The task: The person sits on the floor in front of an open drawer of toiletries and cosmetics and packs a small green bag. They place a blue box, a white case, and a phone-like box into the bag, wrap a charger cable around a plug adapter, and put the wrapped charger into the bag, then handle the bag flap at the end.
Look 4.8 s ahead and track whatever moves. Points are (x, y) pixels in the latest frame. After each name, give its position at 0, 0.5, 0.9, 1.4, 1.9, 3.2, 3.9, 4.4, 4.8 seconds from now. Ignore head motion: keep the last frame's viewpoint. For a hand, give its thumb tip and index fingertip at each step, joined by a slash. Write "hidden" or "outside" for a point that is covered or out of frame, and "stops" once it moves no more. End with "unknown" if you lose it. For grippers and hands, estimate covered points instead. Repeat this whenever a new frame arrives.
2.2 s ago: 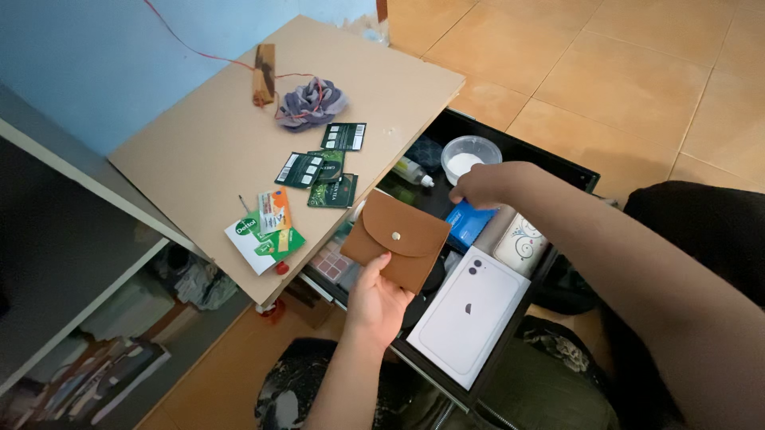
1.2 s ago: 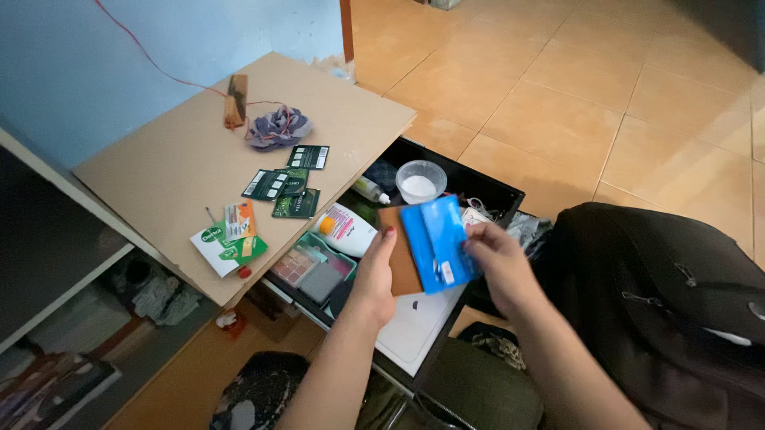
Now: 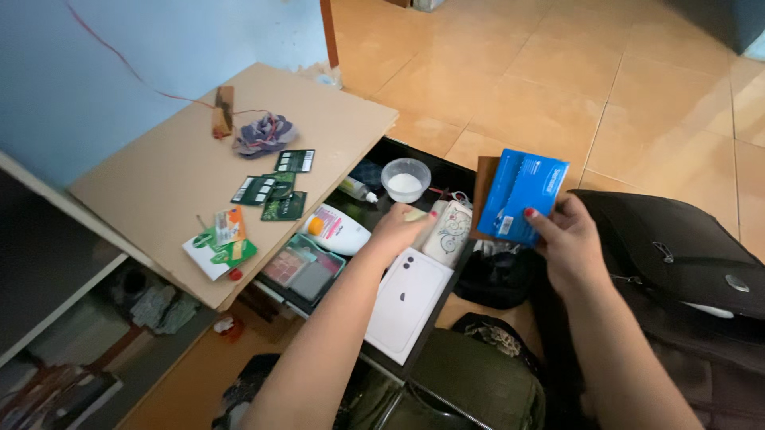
brown leather snap pouch: (485, 189) (507, 161) (421, 190) (401, 247) hidden hidden hidden hidden hidden
flat blue packet: (522, 197) (540, 166) (448, 172) (435, 233) (434, 245) stops
white patterned zip case: (446, 232) (437, 213) (357, 170) (368, 187) (394, 200) (437, 231) (428, 235) (436, 230) (441, 222)
left hand: (433, 216)/(412, 211) (440, 222)/(436, 215) (348, 185)/(359, 175) (367, 200)/(369, 193) (389, 203)/(379, 202) (433, 235)/(448, 215) (408, 220)/(398, 207) (414, 213)/(405, 198) (418, 210)/(416, 202)
right hand: (531, 212)/(537, 203) (547, 185)/(557, 170) (465, 184)/(463, 169) (448, 241)/(432, 213) (452, 221)/(457, 196) (506, 235)/(506, 215) (509, 305)/(508, 295) (549, 319)/(548, 310) (557, 315)/(555, 306)

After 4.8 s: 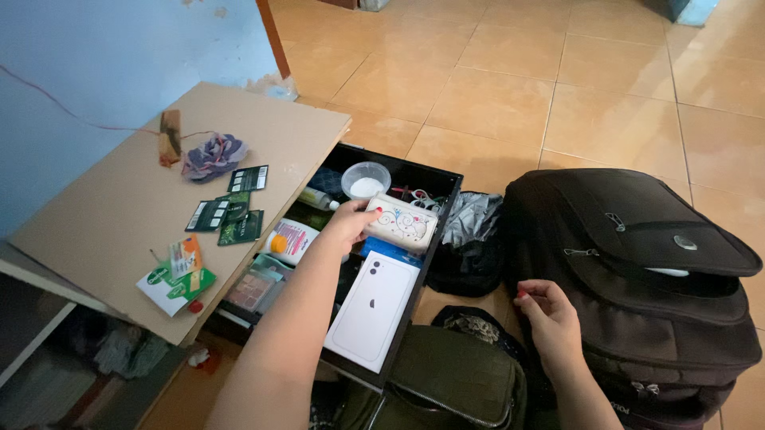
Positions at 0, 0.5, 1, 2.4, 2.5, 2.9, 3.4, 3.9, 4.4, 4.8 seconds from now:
white patterned zip case: (400, 222) (401, 220) (368, 203) (390, 227) (392, 228) (392, 231) (395, 231) (398, 233) (390, 232) (389, 230)
left hand: (380, 212)/(378, 204) (377, 211)/(374, 202) (338, 199)/(338, 192) (373, 234)/(360, 212) (374, 237)/(361, 211) (371, 240)/(365, 216) (366, 224)/(363, 213) (364, 221)/(364, 216) (373, 235)/(357, 218) (368, 240)/(355, 215)
right hand: (523, 296)/(520, 287) (523, 298)/(520, 291) (457, 232)/(455, 223) (413, 227)/(400, 214) (411, 225)/(403, 207) (416, 241)/(408, 215) (418, 234)/(406, 200) (452, 245)/(450, 223) (408, 242)/(410, 216) (385, 253)/(391, 195)

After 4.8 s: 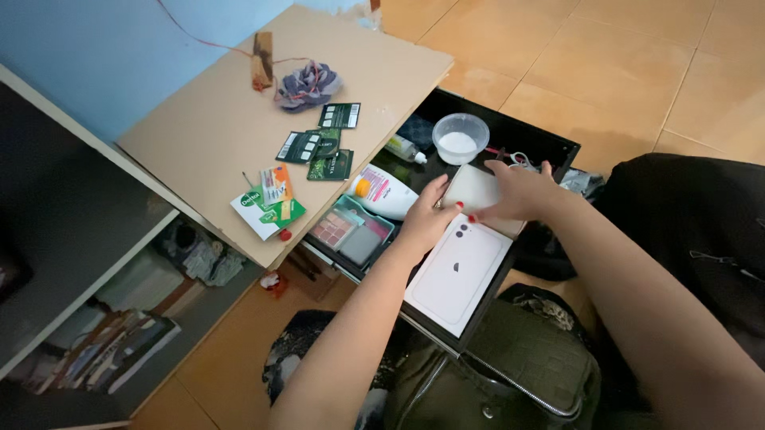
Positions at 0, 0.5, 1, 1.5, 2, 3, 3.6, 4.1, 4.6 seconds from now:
brown leather snap pouch: hidden hidden hidden hidden hidden hidden (453, 210) (488, 210) hidden
flat blue packet: (491, 215) (491, 215) (491, 215) (484, 207) (482, 211) (485, 204) (494, 201) (503, 189) (498, 207)
white patterned zip case: (483, 199) (448, 147) (425, 172) (384, 165) (401, 168) (413, 174) (414, 176) (412, 174) (411, 169)
left hand: (459, 206)/(447, 177) (431, 183)/(423, 165) (418, 180)/(406, 169) (376, 173)/(367, 174) (389, 172)/(385, 167) (398, 178)/(388, 162) (397, 177)/(391, 162) (394, 171)/(391, 163) (388, 174)/(392, 160)
right hand: (476, 223)/(491, 161) (445, 177)/(459, 111) (459, 156)/(444, 134) (481, 224)/(481, 177) (480, 224)/(479, 177) (482, 216)/(480, 168) (495, 194)/(484, 161) (501, 179)/(495, 147) (498, 200)/(489, 172)

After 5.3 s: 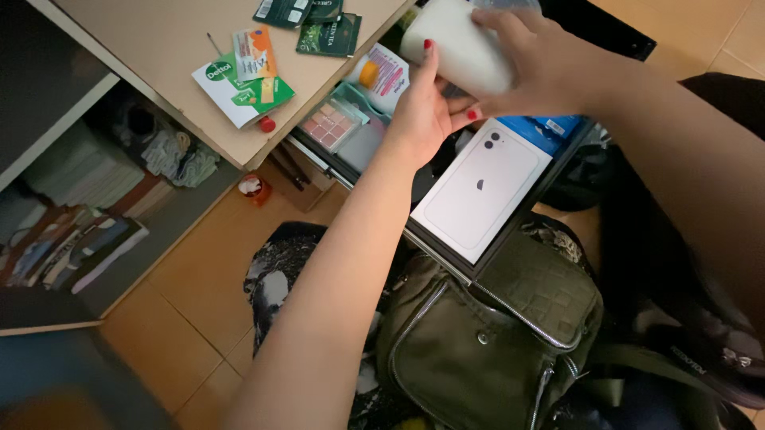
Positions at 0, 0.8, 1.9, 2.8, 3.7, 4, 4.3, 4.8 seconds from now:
white patterned zip case: (460, 48) (522, 88) (531, 55) (522, 105) (529, 101) (529, 104) (533, 102) (537, 107)
left hand: (423, 43)/(456, 43) (410, 43)/(452, 45) (420, 41)/(461, 48) (462, 51)/(477, 52) (459, 53)/(477, 55) (461, 51)/(473, 58) (465, 50)/(478, 55) (465, 52)/(478, 51)
right hand: (485, 115)/(485, 12) (535, 135)/(529, 54) (549, 108)/(555, 19) (556, 136)/(528, 81) (584, 107)/(564, 85) (606, 149)/(570, 127) (605, 156)/(572, 129) (597, 159)/(568, 130)

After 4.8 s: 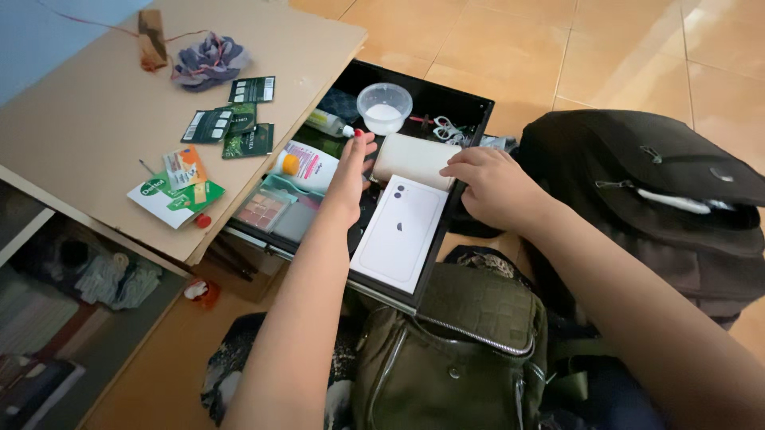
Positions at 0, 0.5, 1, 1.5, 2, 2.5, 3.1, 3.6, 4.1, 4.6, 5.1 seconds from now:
white patterned zip case: (417, 162) (429, 176) stops
small olive green bag: (452, 355) (452, 355) (463, 378) (457, 390) (479, 419) outside stops
white charger with cable: hidden hidden (546, 388) (546, 388) outside outside outside hidden hidden outside outside
left hand: (356, 136)/(370, 134) (368, 158)/(372, 150) (496, 384)/(491, 346) (483, 419)/(472, 393) (481, 393)/(475, 380) outside/(524, 357) (531, 396)/(534, 396) (543, 370)/(551, 387) (436, 356)/(437, 381) (286, 288)/(289, 311) (468, 328)/(476, 269)
right hand: (472, 189)/(445, 174) (502, 379)/(476, 374) (537, 319)/(513, 286) (503, 332)/(482, 296) (489, 360)/(491, 348) (667, 388)/(649, 417) (756, 334)/(720, 321) (639, 419)/(656, 384) (661, 335)/(666, 334) (728, 248)/(748, 254) (583, 338)/(578, 281)

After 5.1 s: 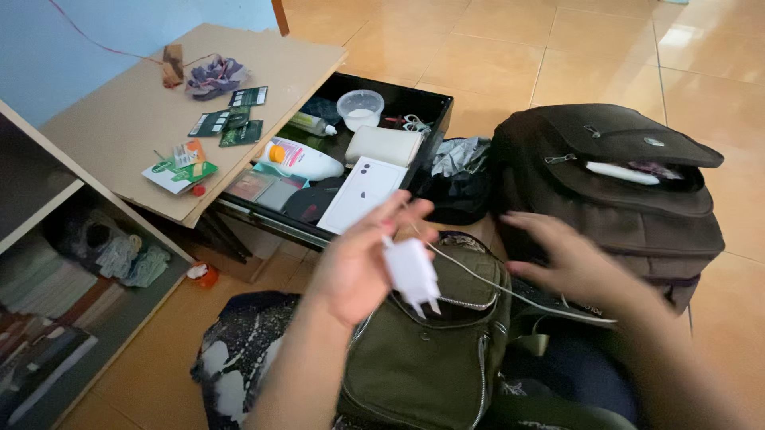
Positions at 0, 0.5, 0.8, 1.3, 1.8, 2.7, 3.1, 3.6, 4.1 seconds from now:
white charger with cable: (411, 272) (445, 282) (417, 279) (429, 269) (376, 234) (447, 275) (407, 237) (458, 281) (463, 282)
left hand: (388, 223)/(406, 192) (417, 244)/(442, 210) (390, 243)/(428, 243) (415, 258)/(430, 248) (368, 234)/(364, 218) (439, 273)/(446, 248) (401, 238)/(393, 218) (462, 294)/(455, 263) (458, 279)/(463, 253)
right hand: (516, 266)/(511, 219) (446, 240)/(451, 192) (431, 256)/(421, 236) (452, 236)/(444, 215) (429, 305)/(422, 287) (464, 250)/(456, 241) (435, 292)/(434, 283) (476, 285)/(479, 270) (482, 255)/(478, 252)

